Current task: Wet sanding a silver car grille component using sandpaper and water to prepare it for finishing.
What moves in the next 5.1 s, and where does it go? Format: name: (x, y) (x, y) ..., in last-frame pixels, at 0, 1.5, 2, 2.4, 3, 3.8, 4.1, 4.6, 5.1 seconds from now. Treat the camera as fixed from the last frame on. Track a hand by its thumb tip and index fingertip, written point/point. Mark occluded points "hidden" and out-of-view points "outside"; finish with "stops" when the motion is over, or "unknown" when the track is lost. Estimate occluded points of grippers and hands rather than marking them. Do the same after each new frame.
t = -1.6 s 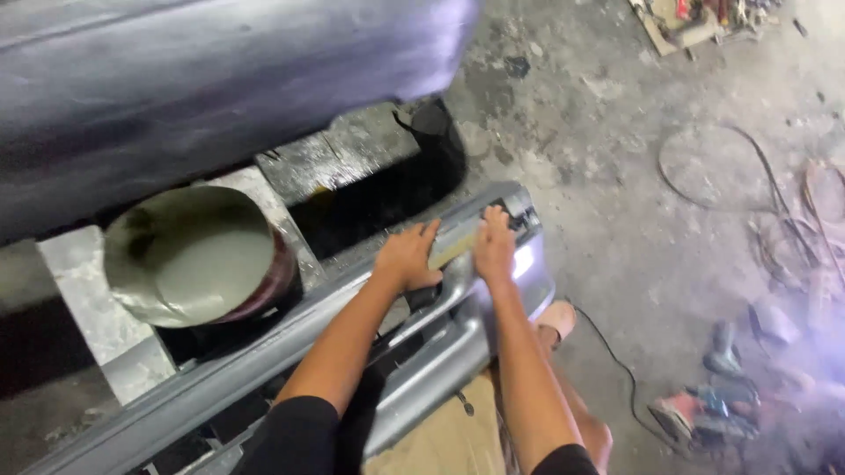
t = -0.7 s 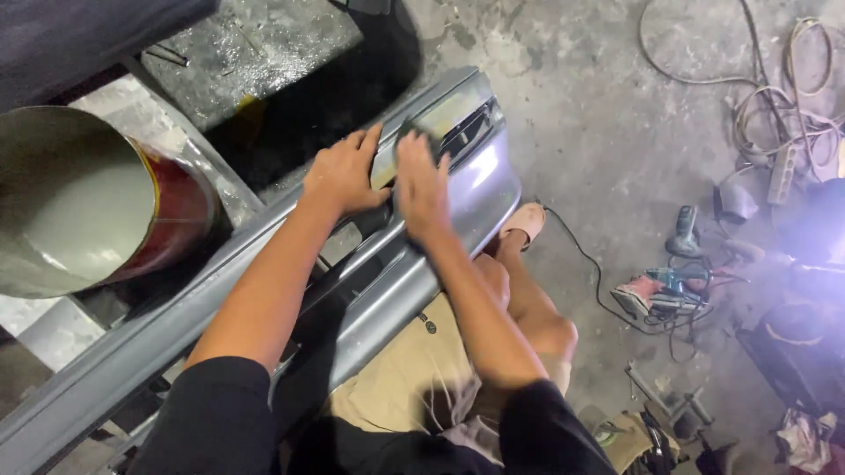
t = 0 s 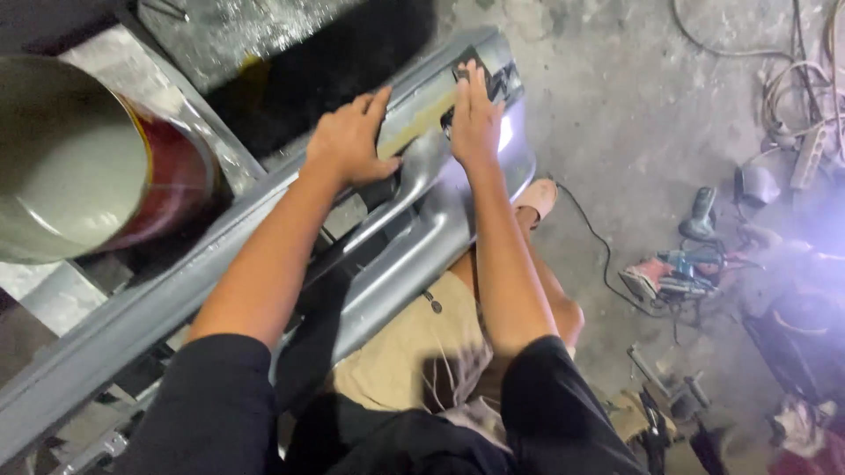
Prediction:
dark sandpaper piece: (471, 70) (426, 159) (507, 134) (473, 96) (484, 85) stops
right hand: (453, 104)/(463, 76) (406, 190)/(408, 159) (507, 149)/(494, 148) (462, 121)/(460, 96) (471, 110)/(472, 91) (462, 119)/(459, 91) (447, 127)/(452, 98) stops

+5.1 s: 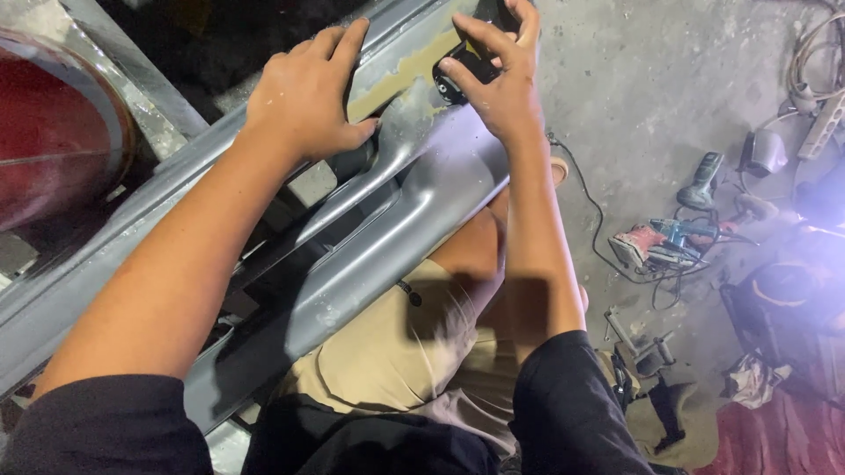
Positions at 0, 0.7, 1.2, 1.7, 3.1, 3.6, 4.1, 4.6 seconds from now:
dark sandpaper piece: (496, 16) (500, 22) (487, 16) (449, 21) (437, 19) (465, 36) (492, 52) (471, 46)
left hand: (362, 124)/(358, 19) (364, 125)/(360, 19) (366, 124)/(358, 19) (367, 126)/(359, 22) (367, 123)/outside (369, 126)/outside (368, 126)/(345, 3) (366, 126)/(348, 4)
right hand: (443, 69)/(458, 23) (483, 44)/(517, 1) (479, 35)/(489, 3) (433, 88)/(422, 57) (411, 72)/(416, 27) (441, 48)/(444, 12) (480, 54)/(489, 32) (466, 78)/(466, 61)

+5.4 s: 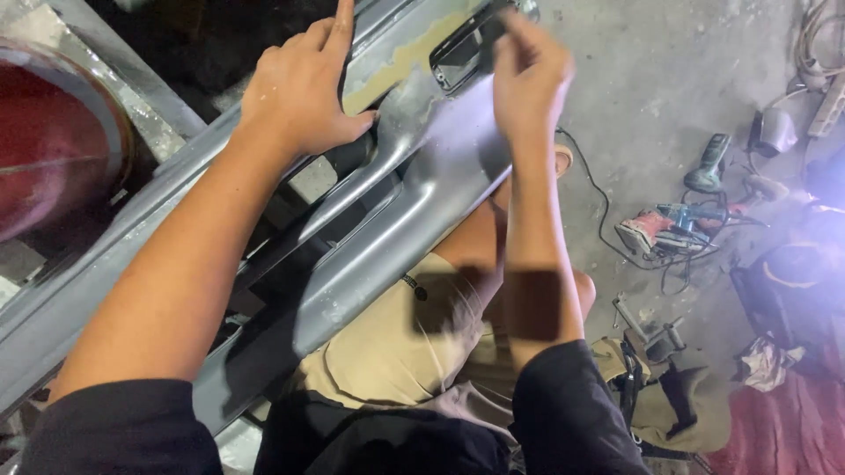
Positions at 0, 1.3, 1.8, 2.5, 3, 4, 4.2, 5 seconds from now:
dark sandpaper piece: (494, 30) (459, 41) (486, 16) (488, 12) (510, 13) (478, 20) (454, 43) (454, 36)
right hand: (503, 47)/(500, 16) (456, 92)/(436, 52) (464, 56)/(463, 19) (468, 52)/(461, 15) (508, 38)/outside (462, 62)/(451, 25) (461, 83)/(437, 62) (455, 81)/(432, 57)

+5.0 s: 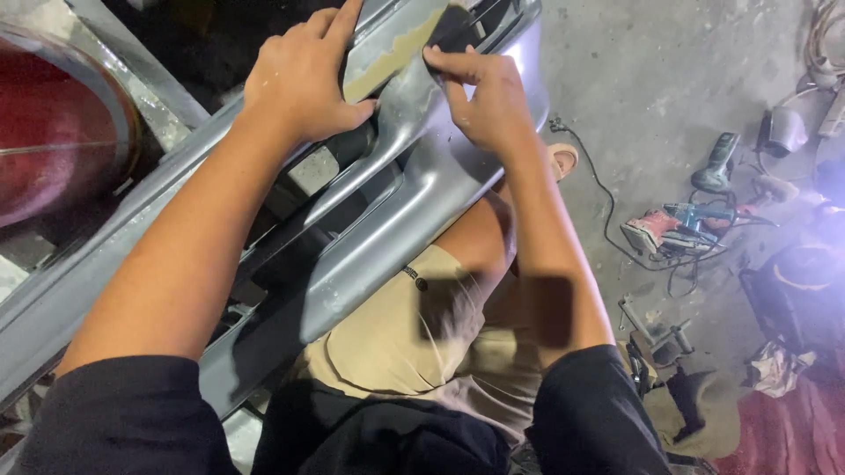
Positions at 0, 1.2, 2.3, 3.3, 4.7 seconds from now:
dark sandpaper piece: (453, 30) (483, 9) (462, 28) (472, 153) (479, 143)
left hand: (362, 104)/outside (361, 105)/outside (361, 105)/outside (420, 66)/outside outside
right hand: (455, 75)/(432, 51) (466, 46)/(461, 14) (449, 74)/(436, 44) (507, 161)/(507, 138) (510, 149)/(513, 125)

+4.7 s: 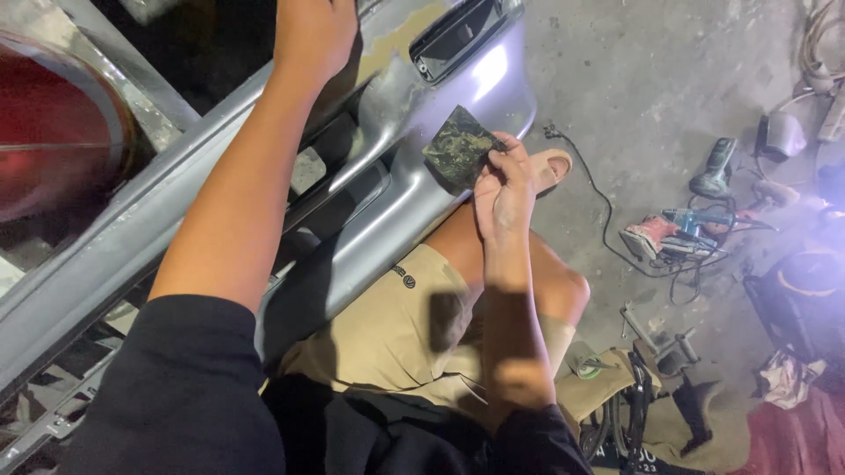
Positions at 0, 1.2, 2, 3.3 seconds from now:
dark sandpaper piece: (461, 149) (92, 79) (34, 57) (450, 86)
left hand: outside/(345, 7) (90, 82)/(87, 55) (20, 79)/(15, 43) (346, 76)/(325, 19)
right hand: (491, 155)/(493, 132) (366, 127)/(362, 103) (374, 169)/(370, 146) (463, 131)/(462, 64)

